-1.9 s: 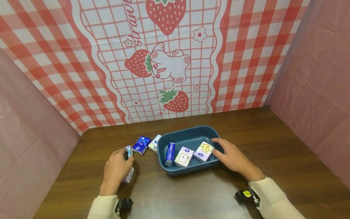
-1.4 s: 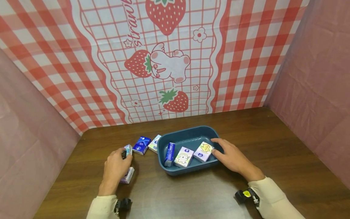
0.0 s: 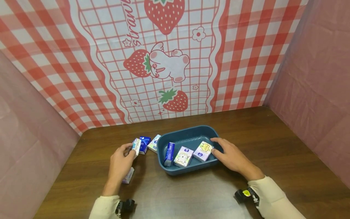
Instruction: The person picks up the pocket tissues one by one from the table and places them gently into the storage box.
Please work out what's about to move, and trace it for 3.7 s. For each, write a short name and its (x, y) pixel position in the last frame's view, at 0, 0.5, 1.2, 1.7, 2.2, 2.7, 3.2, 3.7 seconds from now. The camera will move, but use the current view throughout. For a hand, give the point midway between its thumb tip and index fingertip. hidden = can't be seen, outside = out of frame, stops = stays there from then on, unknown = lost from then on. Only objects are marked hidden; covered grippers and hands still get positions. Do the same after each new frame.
light blue patterned tissue pack: (136, 147) (140, 148) (145, 147) (150, 145) (158, 142) (163, 142) (170, 142) (175, 145)
left hand: (137, 146) (141, 146) (146, 145) (151, 143) (158, 142) (164, 141) (171, 141) (175, 144)

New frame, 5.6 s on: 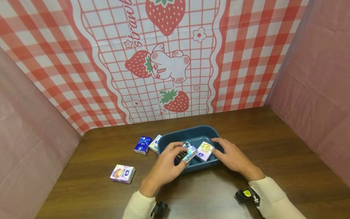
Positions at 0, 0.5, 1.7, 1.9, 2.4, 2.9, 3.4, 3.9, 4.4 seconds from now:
left hand: (190, 155) (191, 157) (190, 156) (190, 155) (189, 154) (185, 153) (182, 150) (175, 147) (167, 143)

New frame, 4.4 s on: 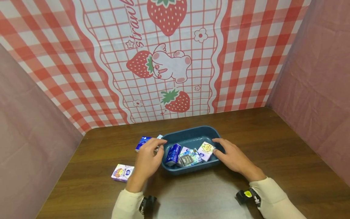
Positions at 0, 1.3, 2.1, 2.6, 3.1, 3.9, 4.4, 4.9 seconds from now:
left hand: (168, 143) (154, 140) (151, 141) (150, 143) (149, 144) stops

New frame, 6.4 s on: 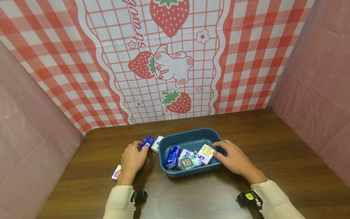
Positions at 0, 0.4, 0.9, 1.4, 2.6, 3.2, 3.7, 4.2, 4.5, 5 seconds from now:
dark blue tissue pack: (146, 144) (148, 142) (150, 142) (150, 141) (155, 138) (158, 137) (159, 137) (161, 137) (164, 136) (165, 137)
left hand: (147, 144) (148, 143) (148, 142) (149, 142) (153, 140) (157, 139) (158, 140) (161, 139) (163, 139) (164, 139)

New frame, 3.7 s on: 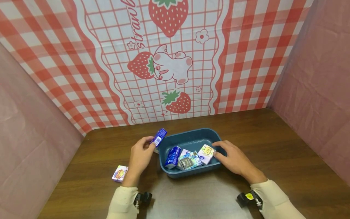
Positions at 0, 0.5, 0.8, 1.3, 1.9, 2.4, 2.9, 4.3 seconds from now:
dark blue tissue pack: (159, 137) (161, 137) (164, 137) (165, 137) (171, 137) (177, 138) (183, 140) (194, 143)
left hand: (158, 140) (161, 139) (163, 139) (164, 139) (170, 139) (176, 140) (182, 142) (193, 144)

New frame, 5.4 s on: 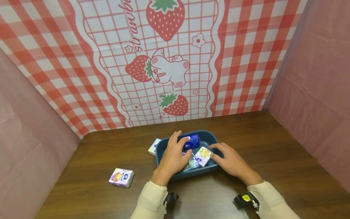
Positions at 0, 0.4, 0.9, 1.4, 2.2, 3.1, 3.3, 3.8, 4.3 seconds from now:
left hand: (193, 145) (193, 146) (195, 147) (196, 148) (195, 149) (191, 151) (191, 151) (188, 152) (184, 153)

